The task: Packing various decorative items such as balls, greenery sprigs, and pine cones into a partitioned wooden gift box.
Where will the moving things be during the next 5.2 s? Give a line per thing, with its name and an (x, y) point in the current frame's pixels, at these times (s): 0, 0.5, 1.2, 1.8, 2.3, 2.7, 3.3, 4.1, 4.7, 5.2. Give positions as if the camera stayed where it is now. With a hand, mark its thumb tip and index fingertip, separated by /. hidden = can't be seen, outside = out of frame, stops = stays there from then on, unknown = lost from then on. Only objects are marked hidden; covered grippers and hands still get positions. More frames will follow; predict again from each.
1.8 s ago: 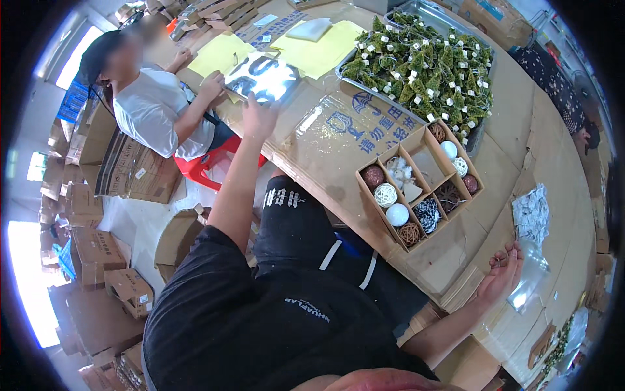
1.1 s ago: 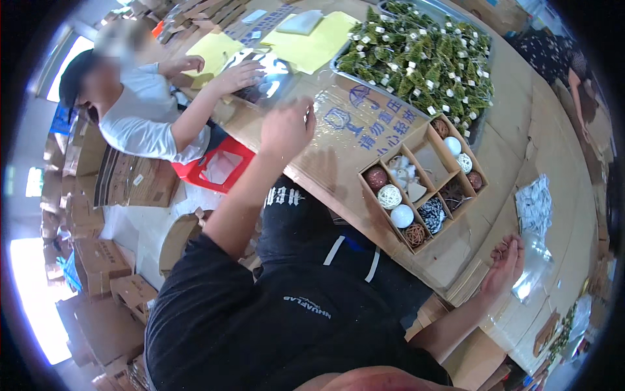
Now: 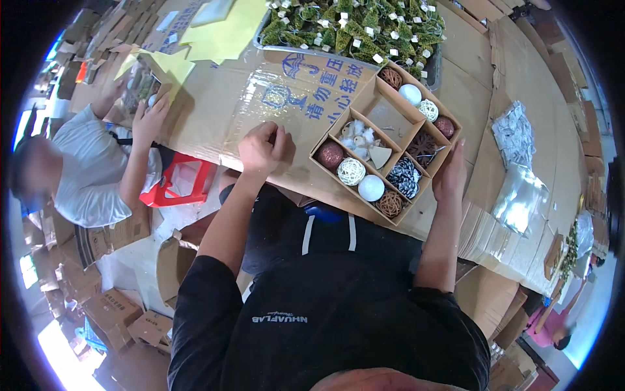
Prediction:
partitioned ornament gift box: (386, 143) (370, 132) (375, 127) stops
pair of miniature green trees: hidden hidden hidden (476, 23) (429, 41) (450, 30) (414, 143) (361, 193) (347, 210) (368, 220)
left hand: (282, 127)/(276, 134) (330, 193)/(335, 178) (317, 171)/(311, 168) (310, 168)/(305, 169) (314, 167)/(309, 167) (313, 167)/(307, 168) (398, 164)/(368, 101) (371, 188)/(378, 171) (353, 208)/(378, 186) (343, 224)/(366, 213)
right hand: (464, 138)/(440, 134) (415, 80)/(390, 86) (431, 18)/(428, 21) (502, 20)/(496, 18) (433, 32)/(439, 34) (471, 4)/(467, 11) (443, 95)/(426, 95) (369, 229)/(373, 221) (375, 247)/(375, 235) (348, 232)/(341, 251)

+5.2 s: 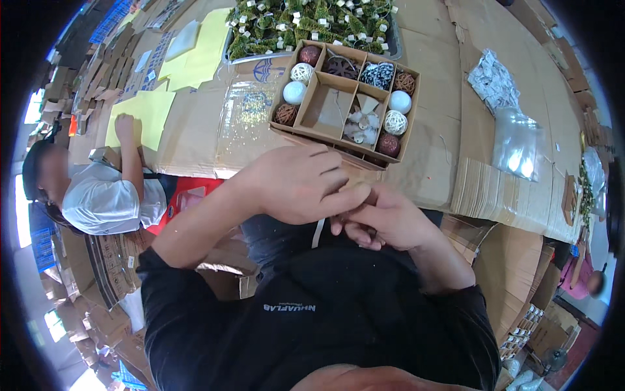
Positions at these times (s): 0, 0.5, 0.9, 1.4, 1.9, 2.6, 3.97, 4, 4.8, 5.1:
pair of miniature green trees: (357, 188) (340, 90) (336, 108) (330, 108) stops
pair of miniature green trees: hidden hidden hidden hidden (385, 29) (393, 4) (405, 154) (415, 149) (346, 195) (353, 202)
left hand: (335, 198)/(355, 181) (309, 167)/(337, 102) (323, 180)/(332, 125) (260, 131)/(257, 131) (267, 135)/(262, 143) (265, 131)/(262, 138) (399, 166)/(391, 121) (405, 167)/(399, 126) (358, 216)/(373, 173) (369, 226)/(384, 189)
right hand: (340, 203)/(338, 225) (332, 114)/(317, 130) (353, 141)/(327, 155) (389, 36)/(393, 43) outside/(395, 1) outside (417, 156)/(424, 146) (438, 163)/(444, 159) (431, 134)/(421, 105) (431, 177)/(442, 156)

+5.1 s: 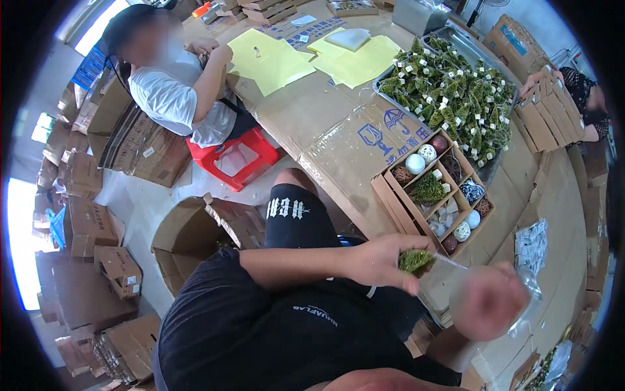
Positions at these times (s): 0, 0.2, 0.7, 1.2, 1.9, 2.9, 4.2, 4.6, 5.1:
pair of miniature green trees: (415, 261) (426, 235) (421, 232) (412, 258) (436, 195) (418, 186) (423, 183) (422, 191) (420, 194)
left hand: (416, 283)/(430, 267) (437, 243)/(445, 243) (435, 236)/(445, 237) (400, 248)/(428, 243) (425, 216)/(445, 176) (403, 227)/(427, 201) (403, 226)/(430, 199) (401, 224)/(431, 205) (405, 224)/(435, 208)
right hand: (473, 275)/(491, 266) (438, 277)/(451, 264) (406, 280)/(419, 258) (424, 277)/(412, 276) (446, 183)/(443, 187) (532, 228)/(532, 229) (507, 299)/(509, 299) (506, 297)/(498, 299) (507, 294)/(501, 295)

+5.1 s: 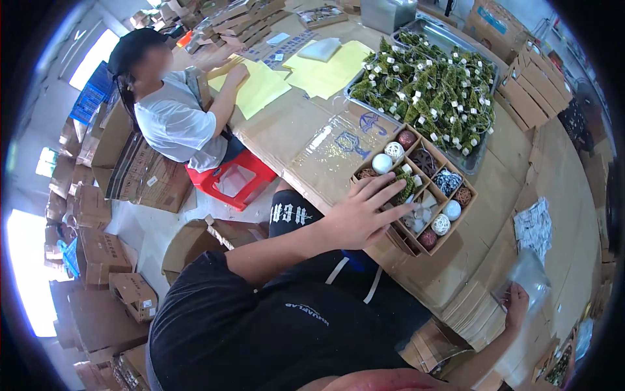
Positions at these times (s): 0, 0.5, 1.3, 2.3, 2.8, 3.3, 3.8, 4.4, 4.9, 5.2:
partitioned ornament gift box: (415, 190) (415, 190) (415, 190) (415, 190) (415, 190) (417, 191) (405, 198) (294, 88) stops
clear plastic lid: (525, 282) (527, 286) (574, 338) (405, 186) (406, 188) (417, 190) (403, 198) (293, 85) stops
left hand: (387, 224)/(413, 204) (386, 223)/(407, 204) (409, 233)/(408, 162) (366, 151)/(353, 148) (376, 146)/(359, 148) (387, 168)/(361, 166) (363, 146)/(369, 154) (310, 130)/(303, 139) (334, 165)/(324, 171) (328, 168)/(320, 175)
right hand: (515, 284)/(508, 285) (513, 284)/(508, 285) (562, 332)/(561, 325) (441, 225)/(451, 219) (450, 217)/(454, 219) (457, 220)/(454, 216) (463, 242)/(455, 229) (467, 261)/(459, 263) (489, 139)/(491, 143) (483, 125)/(486, 130)

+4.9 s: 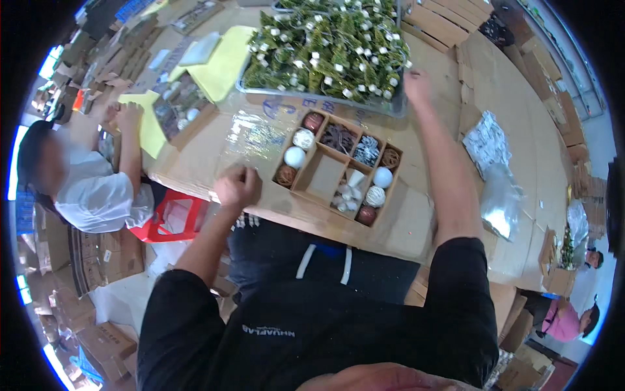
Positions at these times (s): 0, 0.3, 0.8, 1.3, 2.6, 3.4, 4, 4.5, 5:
pair of miniature green trees: hidden (384, 66) (411, 72) (417, 66) (430, 81) (385, 92) (479, 111) (406, 171) (331, 168)
left hand: (252, 167)/(246, 177) (249, 173)/(244, 183) (250, 167)/(247, 178) (250, 169)/(245, 179) (243, 162)/(240, 172) (398, 111)/(389, 88) (379, 56)/(347, 41) (422, 179)/(424, 174) (348, 167)/(353, 165)
right hand: (404, 71)/(407, 74) (392, 59)/(397, 63) (453, 52)/(450, 56) (424, 53)/(427, 58) (450, 43)/(450, 41) (437, 73)/(435, 75) (500, 77)/(496, 76) (454, 123)/(447, 121) (351, 213)/(350, 204)

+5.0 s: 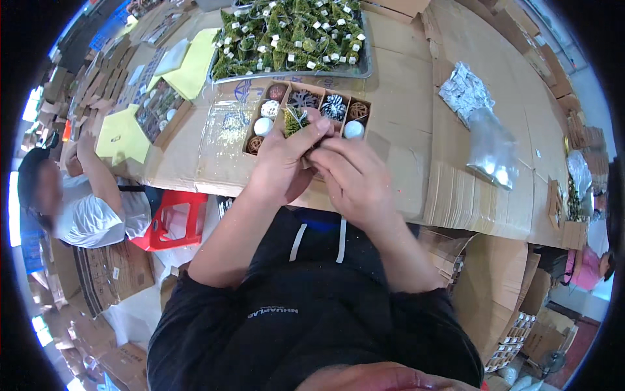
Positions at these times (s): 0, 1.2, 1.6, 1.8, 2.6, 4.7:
pair of miniature green trees: (295, 122) (300, 136) (292, 149) (292, 149) (292, 149) hidden
pair of miniature green trees: hidden hidden hidden (328, 40) hidden (334, 112)
left hand: (312, 118)/(318, 118) (309, 184)/(303, 139) (231, 146)/(227, 154) (237, 149)/(232, 162) (232, 145)/(230, 157) (361, 115)/(348, 85)
right hand: (322, 163)/(317, 152) (316, 104)/(323, 103) (325, 46)/(335, 54) (336, 20)/(336, 25) (415, 17)/(413, 19) (339, 63)/(334, 57)

